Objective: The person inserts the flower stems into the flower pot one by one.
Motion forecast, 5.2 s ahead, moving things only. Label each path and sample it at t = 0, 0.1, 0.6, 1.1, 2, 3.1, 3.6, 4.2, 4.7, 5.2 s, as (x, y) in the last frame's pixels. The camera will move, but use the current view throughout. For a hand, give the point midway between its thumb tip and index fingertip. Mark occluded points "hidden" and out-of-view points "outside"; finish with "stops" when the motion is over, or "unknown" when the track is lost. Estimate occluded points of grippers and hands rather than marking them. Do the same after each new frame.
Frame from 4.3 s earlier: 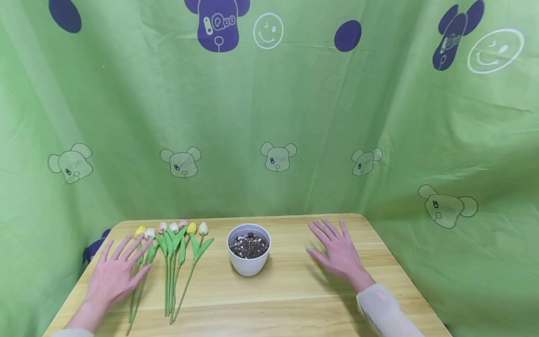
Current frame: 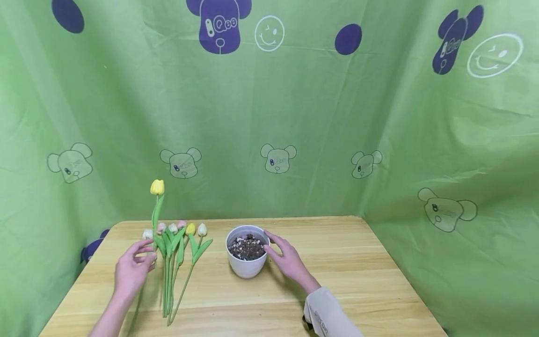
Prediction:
yellow tulip: (155, 229) (159, 226) (185, 211) (210, 197) (247, 193) (253, 197) (254, 197) stops
left hand: (170, 246) (174, 242) (200, 227) (227, 214) (263, 205) (268, 208) (269, 209) (271, 211) (271, 214) (270, 215)

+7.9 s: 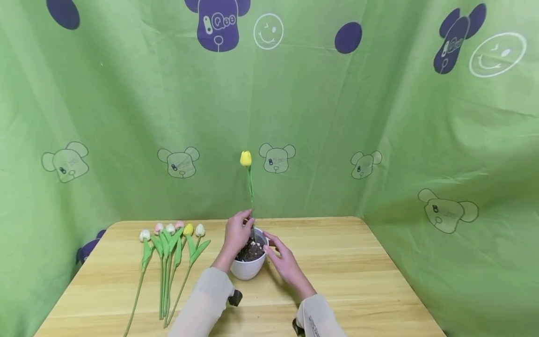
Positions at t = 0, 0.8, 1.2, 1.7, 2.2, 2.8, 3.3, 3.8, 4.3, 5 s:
left hand: (266, 213) (268, 216) (267, 217) (266, 217) (265, 214) (261, 208) (238, 210) (188, 241) (154, 271) (155, 278)

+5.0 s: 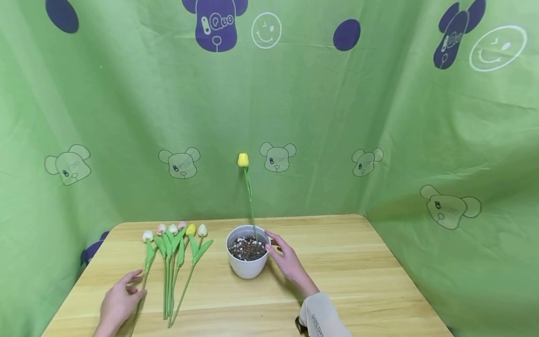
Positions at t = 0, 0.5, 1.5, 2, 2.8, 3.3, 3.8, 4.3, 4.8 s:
white tulip with pink tinge: (146, 278) (144, 279) (140, 275) (151, 261) (191, 233) (211, 210) (228, 191) (236, 188) (237, 191)
left hand: (159, 277) (158, 279) (154, 277) (165, 266) (205, 241) (225, 222) (243, 204) (251, 199) (252, 201)

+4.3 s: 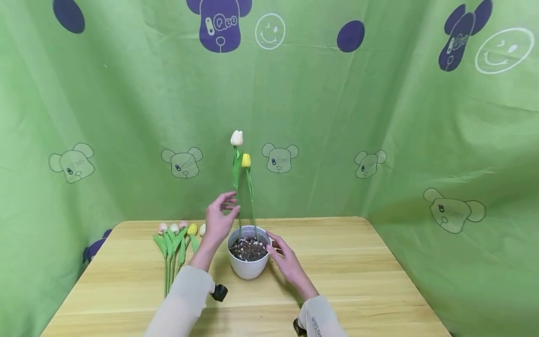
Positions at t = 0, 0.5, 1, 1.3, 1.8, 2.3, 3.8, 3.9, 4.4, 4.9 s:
white tulip with pink tinge: (237, 188) (239, 192) (240, 195) (240, 197) (240, 198) (240, 198) (244, 199) stops
left hand: (253, 200) (254, 201) (255, 204) (256, 206) (256, 209) (256, 209) (260, 213) stops

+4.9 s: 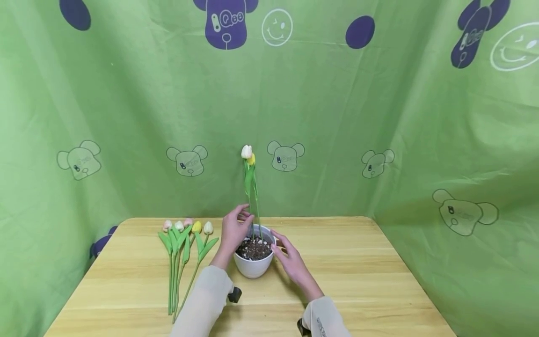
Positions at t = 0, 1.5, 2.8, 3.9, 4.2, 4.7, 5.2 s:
pale pink tulip: (171, 266) (171, 266) (171, 266) (171, 266) (172, 266) (170, 266) (164, 257)
left hand: (266, 210) (259, 209) (195, 240) (182, 263) (184, 262) (183, 264) (177, 258)

